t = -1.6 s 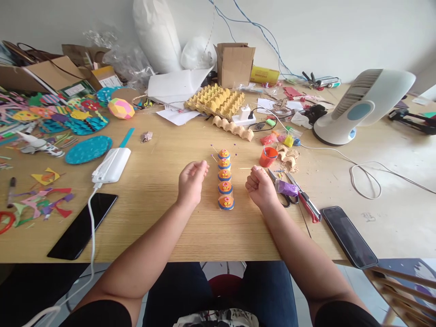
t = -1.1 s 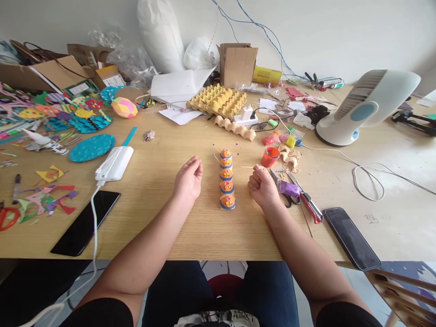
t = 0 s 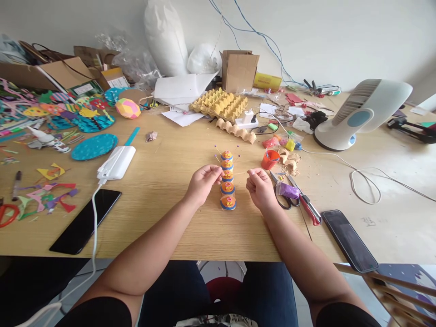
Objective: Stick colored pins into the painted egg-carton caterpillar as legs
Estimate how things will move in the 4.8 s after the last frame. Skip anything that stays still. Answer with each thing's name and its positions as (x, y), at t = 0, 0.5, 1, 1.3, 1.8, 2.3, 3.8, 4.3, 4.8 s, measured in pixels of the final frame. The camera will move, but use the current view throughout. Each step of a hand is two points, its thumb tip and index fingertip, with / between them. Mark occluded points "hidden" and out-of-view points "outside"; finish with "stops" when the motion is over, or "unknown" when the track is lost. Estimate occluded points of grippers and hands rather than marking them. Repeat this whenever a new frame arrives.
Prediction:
left hand: (222, 168)/(221, 173) (228, 175)/(229, 180) (229, 176)/(229, 178) (227, 173)/(228, 176) (230, 177)/(229, 177) (197, 160)/(197, 163) (230, 178)/(230, 175) stops
right hand: (250, 171)/(252, 175) (247, 173)/(249, 177) (245, 173)/(244, 176) (248, 171)/(248, 175) (246, 172)/(246, 177) (246, 172)/(245, 176) (244, 175)/(243, 178) stops

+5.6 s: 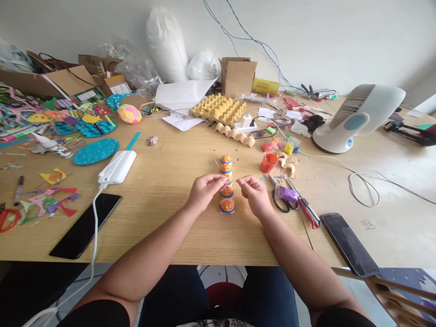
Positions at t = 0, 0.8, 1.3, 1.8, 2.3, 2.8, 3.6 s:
thin wooden pin stick: (232, 181) (232, 180) (232, 181) (231, 182) (233, 181) (231, 184) (213, 168)
left hand: (226, 179)/(227, 178) (224, 178)/(227, 179) (223, 177)/(227, 179) (225, 180)/(225, 181) (230, 183)/(230, 179) (229, 182)/(228, 183) (215, 169)/(212, 170)
right hand: (239, 180)/(240, 184) (239, 179)/(241, 184) (239, 180)/(240, 185) (238, 182)/(238, 186) (239, 181)/(239, 186) (232, 186)/(232, 188) (233, 182)/(234, 185)

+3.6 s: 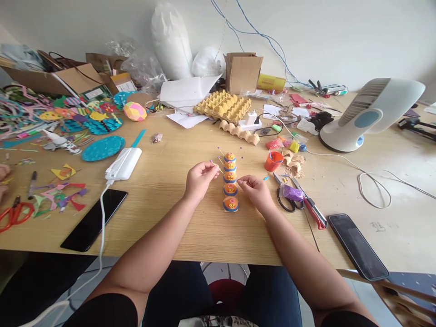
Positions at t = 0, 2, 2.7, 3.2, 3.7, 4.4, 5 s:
thin wooden pin stick: (217, 166) (228, 175) (233, 183) (232, 182) (220, 172) stops
left hand: (219, 166)/(216, 168) (227, 174)/(224, 176) (235, 185)/(234, 184) (232, 181)/(231, 180) (219, 167)/(216, 169) (223, 173)/(219, 173) (222, 173)/(219, 173)

